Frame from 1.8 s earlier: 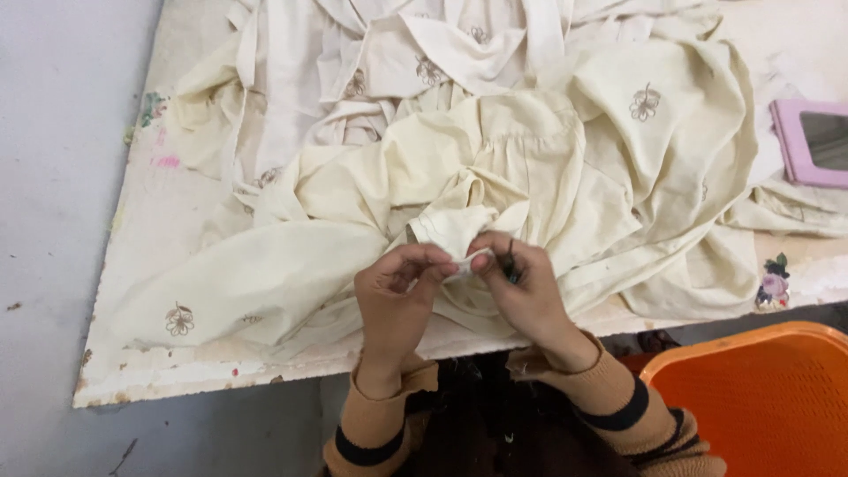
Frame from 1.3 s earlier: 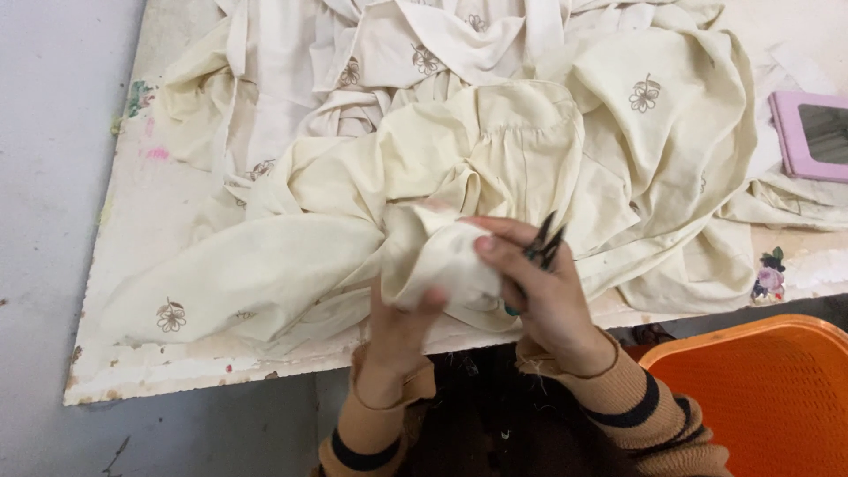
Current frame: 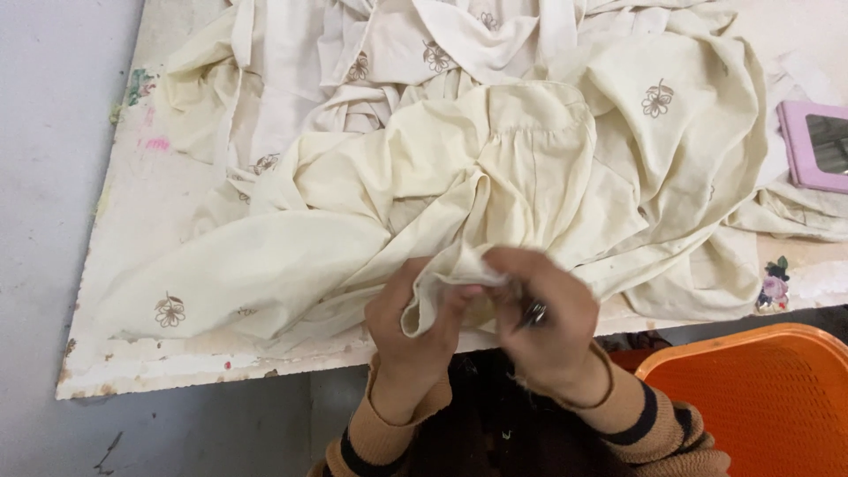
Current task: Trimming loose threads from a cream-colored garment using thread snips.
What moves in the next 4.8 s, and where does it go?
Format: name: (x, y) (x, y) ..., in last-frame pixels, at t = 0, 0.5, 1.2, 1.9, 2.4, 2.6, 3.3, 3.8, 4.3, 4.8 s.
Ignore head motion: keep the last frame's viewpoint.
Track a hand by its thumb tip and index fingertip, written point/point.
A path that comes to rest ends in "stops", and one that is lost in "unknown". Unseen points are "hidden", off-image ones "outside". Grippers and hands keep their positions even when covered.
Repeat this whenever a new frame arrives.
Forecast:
cream embroidered shirt: (497, 199) (499, 203) (505, 199) (487, 215) (458, 194) (442, 180) (446, 182) (461, 197) (463, 203) (469, 209)
thread snips with teal handle: (533, 311) (601, 200) (522, 320) (670, 302) (590, 227) (535, 264) (538, 279) (532, 289) (556, 301) (585, 317)
left hand: (460, 284)/(458, 271) (190, 243)/(134, 277) (289, 290)/(302, 259) (461, 319)/(471, 315) (392, 296)/(388, 262) (404, 289)/(407, 258) (432, 285)/(428, 254) (463, 309)/(451, 279) (403, 295)/(387, 273) (439, 307)/(417, 265)
right hand: (493, 274)/(487, 268) (537, 211)/(547, 157) (519, 320)/(499, 308) (597, 347)/(588, 262) (532, 207)/(546, 198) (479, 277)/(487, 250) (499, 254)/(502, 249) (498, 276)/(500, 271) (581, 247)/(648, 228) (509, 344)/(549, 279)

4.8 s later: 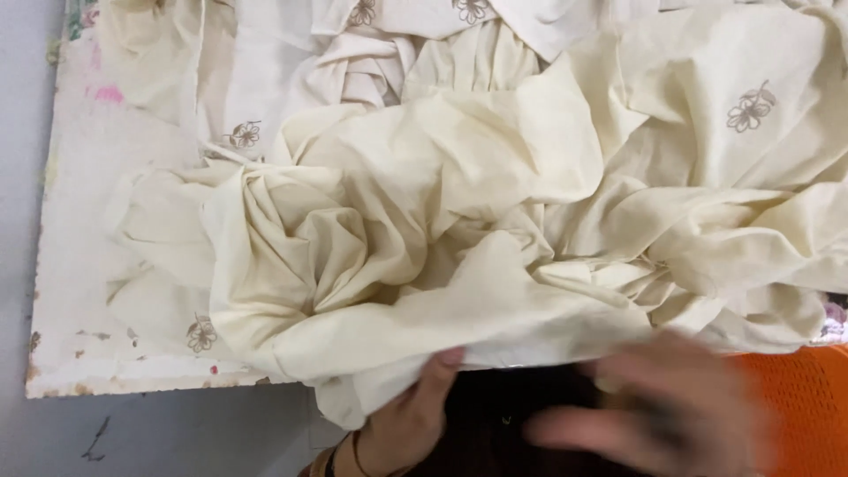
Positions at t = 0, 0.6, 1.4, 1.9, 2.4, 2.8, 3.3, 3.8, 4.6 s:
cream embroidered shirt: (497, 232) (514, 219) (509, 226) (503, 226) (507, 220) (532, 228) (531, 228) (525, 224) (521, 218)
thread snips with teal handle: (656, 421) (624, 391) (587, 306) (595, 325) (592, 393) (632, 422) (637, 343) (607, 393) (666, 451)
left hand: (458, 356)/(430, 297) (504, 313)/(490, 277) (491, 324)/(479, 291) (500, 328)/(475, 288) (495, 342)/(498, 333) (531, 347)/(531, 359) (528, 337)/(538, 340) (520, 350)/(535, 383) (511, 324)/(510, 360)
right hand: (548, 428)/(611, 365) (538, 370)/(551, 342) (564, 305)/(553, 297) (544, 346)/(542, 316) (565, 348)/(575, 334) (549, 389)/(583, 368) (596, 358)/(602, 333) (572, 356)/(568, 339) (591, 386)/(609, 361)

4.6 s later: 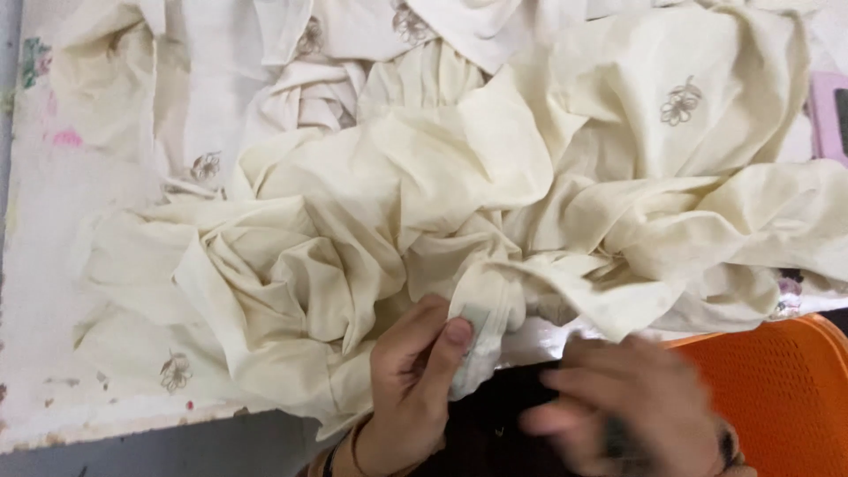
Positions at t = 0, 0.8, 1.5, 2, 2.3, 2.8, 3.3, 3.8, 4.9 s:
thread snips with teal handle: (617, 437) (617, 369) (613, 369) (567, 334) (540, 346) (590, 343) (604, 361) (614, 357) (595, 438)
left hand: (466, 328)/(471, 363) (476, 339)/(483, 350) (509, 362)/(503, 349) (492, 351)/(492, 350) (496, 357)/(494, 353) (497, 353)/(493, 353) (507, 366)/(499, 357) (511, 386)/(493, 360) (493, 359)/(479, 354)
right hand: (547, 382)/(563, 356) (543, 326)/(543, 314) (525, 368)/(537, 337) (559, 322)/(561, 316) (551, 329)/(541, 336) (592, 333)/(587, 329) (552, 369)/(563, 322) (558, 339)/(562, 310) (523, 379)/(516, 353)

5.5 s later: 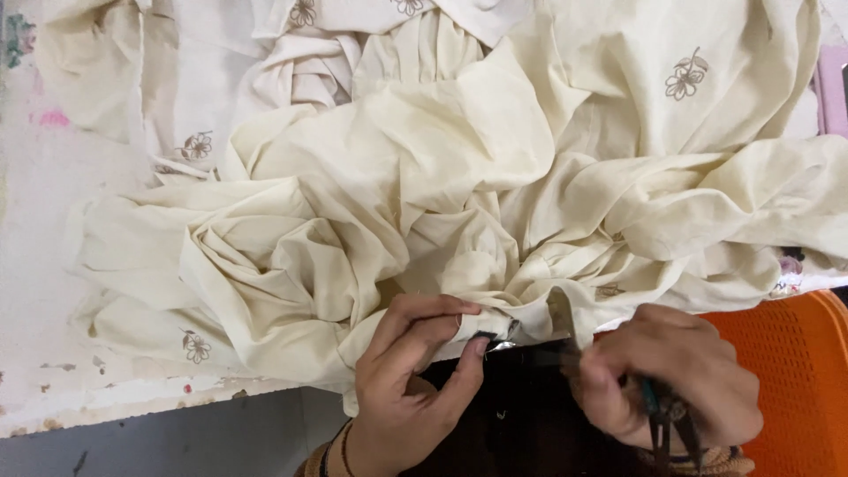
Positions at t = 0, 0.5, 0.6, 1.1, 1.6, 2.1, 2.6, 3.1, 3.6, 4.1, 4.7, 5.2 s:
thread snips with teal handle: (660, 408) (590, 379) (564, 370) (568, 326) (547, 320) (553, 325) (591, 348) (616, 368) (719, 348) (629, 375) (606, 334) (552, 334)
left hand: (482, 338)/(464, 334) (481, 338)/(467, 335) (481, 339)/(464, 335) (486, 338)/(472, 333) (482, 339)/(468, 335) (483, 337)/(467, 333) (396, 367)/(436, 344) (474, 386)/(410, 377) (479, 380)/(418, 343) (469, 388)/(423, 352) (473, 384)/(428, 364) (499, 430)/(463, 328)
right hand: (563, 375)/(574, 372) (536, 431)/(551, 347) (559, 382)/(556, 329) (540, 316)/(523, 319) (541, 311)/(524, 308) (550, 319)/(535, 313) (545, 330)/(529, 318) (528, 353)/(526, 327) (651, 301)/(652, 310) (585, 377)/(552, 364) (560, 342)/(548, 363) (501, 360)/(497, 319)

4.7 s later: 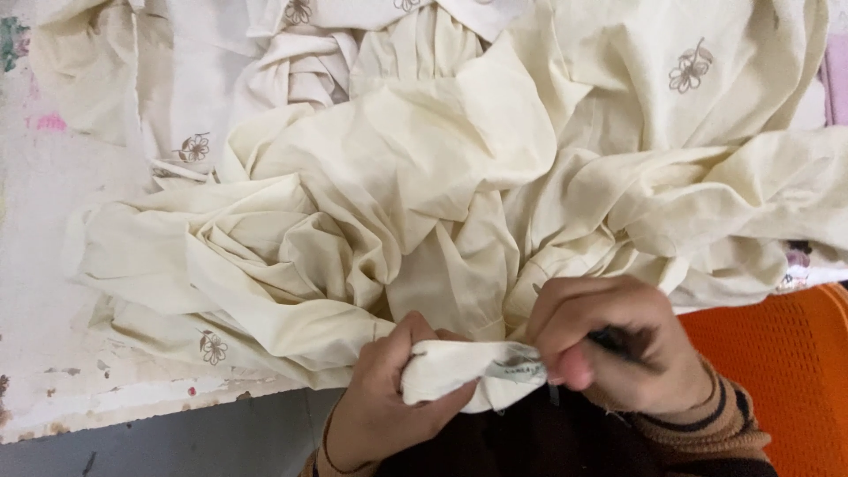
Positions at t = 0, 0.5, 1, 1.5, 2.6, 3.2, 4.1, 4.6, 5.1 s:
thread snips with teal handle: (612, 342) (556, 339) (764, 338) (588, 375) (560, 368) (554, 342) (703, 249) (628, 317) (622, 247)
left hand: (477, 389)/(431, 370) (504, 439)/(466, 335) (483, 451)/(487, 410) (465, 448)/(464, 421) (485, 382)/(426, 374) (492, 370)/(442, 358) (354, 351)/(330, 318) (397, 327)/(372, 336) (357, 318)/(321, 313)
right hand: (565, 350)/(554, 371) (505, 366)/(501, 324) (747, 300)/(704, 333) (575, 428)/(544, 388) (492, 366)/(473, 349) (469, 346)/(481, 334) (678, 190)/(666, 209) (577, 317)/(556, 320) (570, 263)/(585, 255)

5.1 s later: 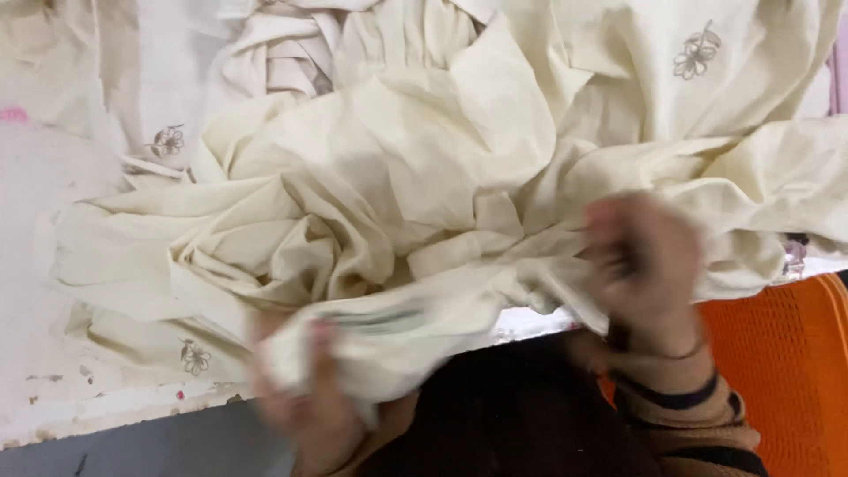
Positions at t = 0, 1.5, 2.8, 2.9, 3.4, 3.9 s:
cream embroidered shirt: (464, 209) (504, 200) (496, 207) (494, 201) (494, 211) (495, 218)
thread snips with teal handle: (625, 254) (614, 361) (705, 249) (637, 297) (633, 311) (629, 327)
left hand: (349, 328)/(311, 322) (510, 292)/(492, 316) (510, 313)/(497, 336) (502, 306)/(492, 339) (417, 344)/(429, 322) (469, 333)/(479, 310)
right hand: (570, 271)/(587, 261) (595, 339)/(578, 331) (628, 202)/(621, 209) (618, 263)/(595, 257) (690, 241)/(674, 216) (570, 302)/(547, 308)

